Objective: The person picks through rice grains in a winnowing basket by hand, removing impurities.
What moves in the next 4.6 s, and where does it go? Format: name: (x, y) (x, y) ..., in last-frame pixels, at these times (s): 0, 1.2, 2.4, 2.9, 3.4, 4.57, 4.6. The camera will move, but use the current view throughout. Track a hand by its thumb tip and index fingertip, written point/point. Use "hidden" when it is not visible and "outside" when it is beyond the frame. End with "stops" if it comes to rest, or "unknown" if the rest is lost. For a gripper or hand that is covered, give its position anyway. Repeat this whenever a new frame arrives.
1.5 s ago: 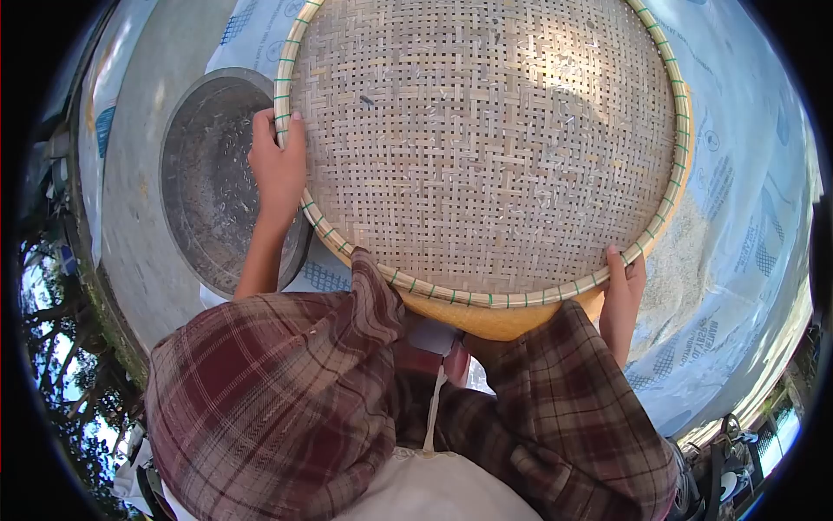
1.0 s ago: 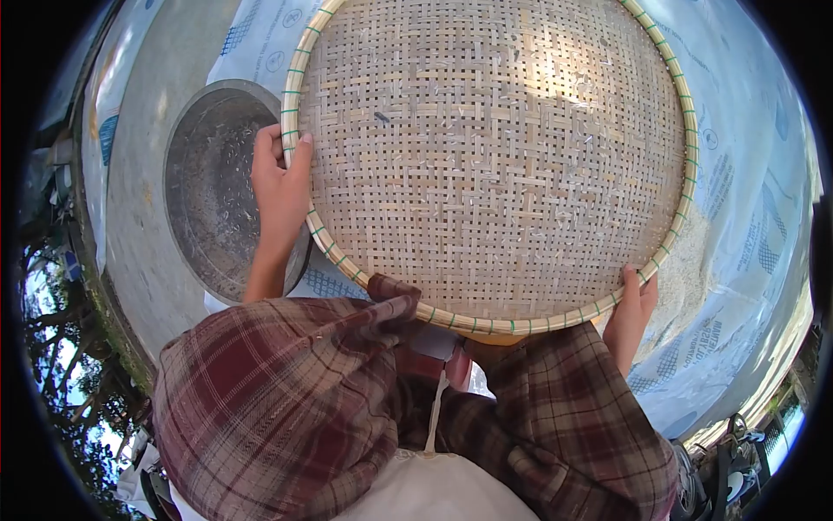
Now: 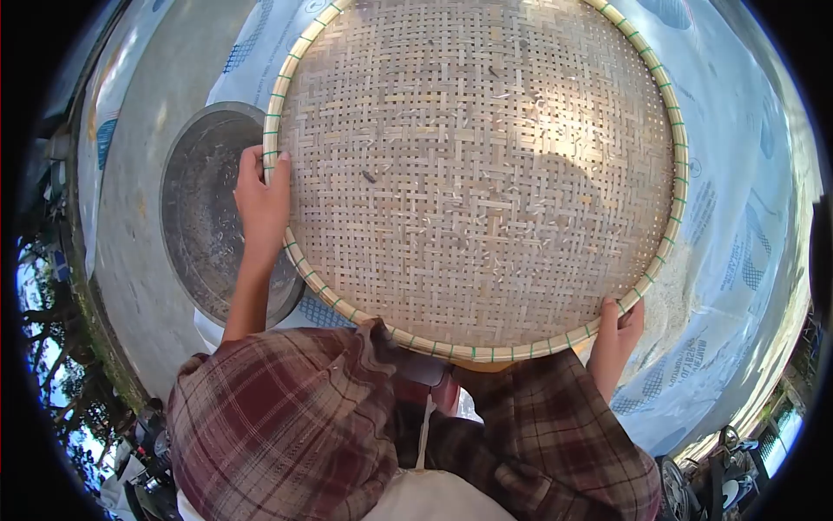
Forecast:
round woven bamboo winnowing basket: (476, 163) (514, 186) (557, 188) stops
heap of white rice grains: (666, 300) (666, 300) (666, 300) (666, 300) (665, 334) (654, 329) (653, 328)
left hand: (283, 155)/(276, 152) (342, 179)/(333, 159) (380, 130)/(384, 88) (673, 288)/(687, 284) (708, 316)/(702, 309) (692, 266)/(690, 255) (692, 258)/(691, 246)
right hand: (608, 298)/(621, 276) (636, 320)/(646, 304) (617, 353)/(640, 352) (609, 342)/(631, 348) (622, 345)/(638, 347) (620, 346)/(628, 348) (620, 346)/(628, 348)

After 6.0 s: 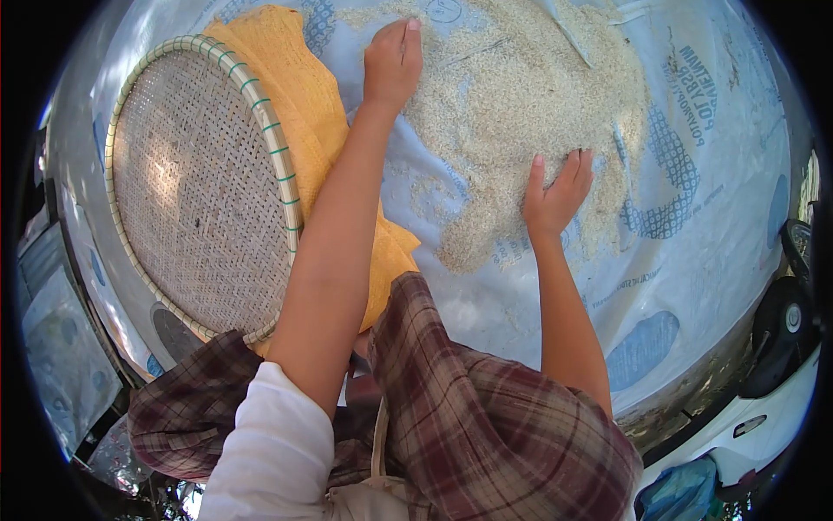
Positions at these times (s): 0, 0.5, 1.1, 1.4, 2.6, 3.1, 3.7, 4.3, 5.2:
heap of white rice grains: (527, 111) (531, 114) (532, 106) (542, 103) (540, 116) (537, 113) (536, 128) (535, 118) (549, 128)
left hand: (411, 25)/(415, 20) (463, 60)/(469, 56) (465, 127)/(418, 92) (505, 126)/(466, 88) (495, 211)/(527, 204) (507, 198)/(523, 171) (521, 274)/(552, 270) (549, 182)/(579, 160) (603, 162)/(608, 129)

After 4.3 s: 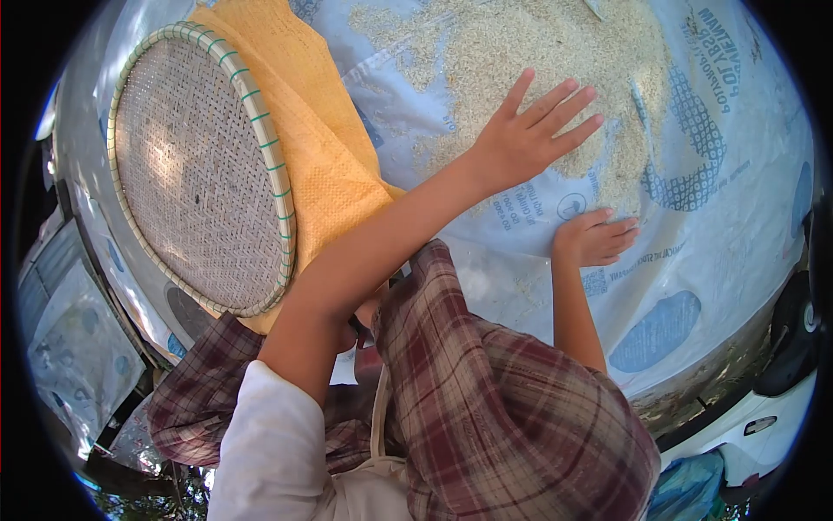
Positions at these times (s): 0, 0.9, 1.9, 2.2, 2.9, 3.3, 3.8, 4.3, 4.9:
heap of white rice grains: (540, 72) (554, 80) (550, 68) (552, 62) (552, 66) (551, 64) (529, 61) (553, 55) (559, 74)
left hand: (558, 139)/(589, 115) (616, 117)/(620, 80) (358, 243)/(375, 200) (366, 241)/(380, 201) (373, 253)/(385, 231) (356, 238)/(384, 227) (278, 251)/(321, 229) outside outside
right hand: (608, 209)/(635, 221) (607, 210)/(635, 221) (634, 116)/(625, 89) (641, 157)/(626, 118) (684, 72)/(674, 61) (699, 53)/(669, 27) (653, 39)/(604, 19) (666, 223)/(674, 223) (651, 198)/(670, 210)

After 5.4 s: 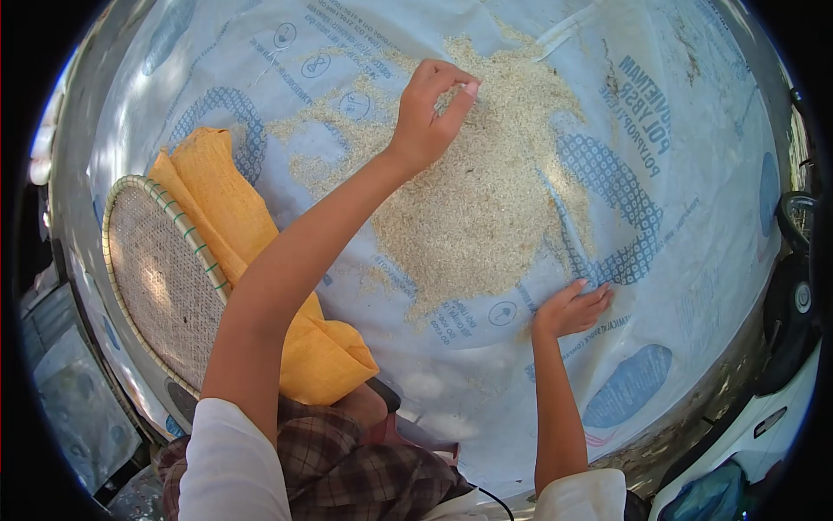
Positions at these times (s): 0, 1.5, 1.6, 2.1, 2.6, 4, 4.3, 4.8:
heap of white rice grains: (469, 195) (494, 201) (493, 199) (478, 217) (460, 195) (466, 187) (459, 180) (474, 180)
left hand: (472, 90)/(476, 84) (553, 69)/(542, 56) (563, 95)/(555, 82) (521, 164)/(523, 156) (375, 127)/(373, 110) (357, 296)/(369, 263) (399, 146)/(404, 131) (422, 157)/(434, 152)

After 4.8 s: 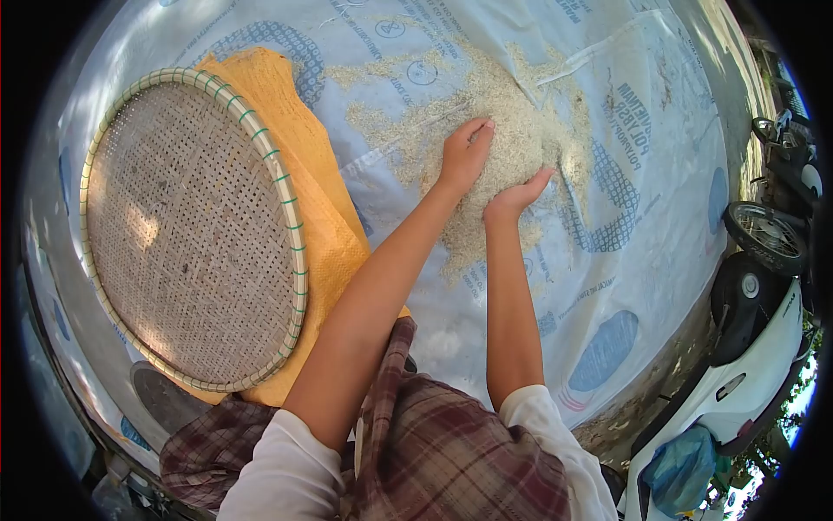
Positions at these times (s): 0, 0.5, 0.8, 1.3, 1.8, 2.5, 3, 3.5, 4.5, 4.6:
heap of white rice grains: (512, 154) (506, 156) (514, 152) (509, 118) (181, 197) (151, 276) (154, 294) (158, 299) (167, 271) (168, 274)
left hand: (489, 125)/(490, 125) (478, 125)/(497, 123) (486, 115)/(511, 114) (471, 63)/(496, 65) (145, 196)/(143, 172) (120, 292)/(117, 272) (87, 293)/(89, 276) (158, 331)/(167, 323) (202, 321)/(175, 300) (214, 324)/(187, 300)
right hand: (555, 167)/(534, 148) (540, 159)/(523, 128) (552, 155)/(535, 118) (569, 127)/(546, 77) (198, 144)/(162, 137) (144, 226)/(124, 235) (124, 201)/(106, 207) (104, 253)/(107, 244) (206, 258)/(182, 222) (205, 259)/(179, 225)

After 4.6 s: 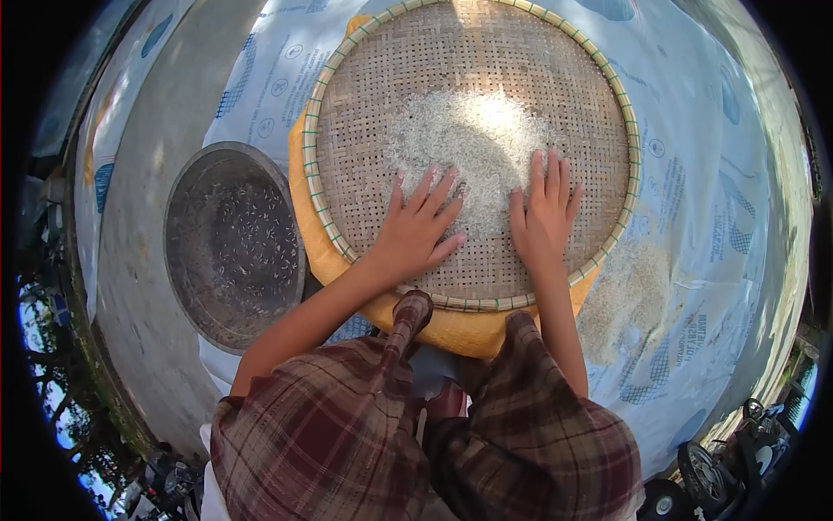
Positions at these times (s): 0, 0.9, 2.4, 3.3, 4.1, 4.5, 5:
round woven bamboo winnowing basket: (471, 154) (471, 154) (429, 166) (461, 174) (441, 166) (457, 167) (449, 161)
heap of white rice grains: (471, 154) (458, 153) (425, 160) (472, 162) (461, 155) (453, 154) (447, 155)
left hand: (460, 231)/(459, 188) (420, 137)/(405, 98) (280, 194)/(266, 181) (308, 219)/(289, 200) (285, 208)/(268, 194) (313, 217)/(294, 203) (449, 123)/(446, 116)
right hand: (520, 191)/(539, 154) (485, 197)/(502, 154) (563, 261)/(575, 245) (591, 278)/(605, 265) (567, 285)/(579, 269) (579, 281)/(591, 284) (518, 109)/(518, 92)

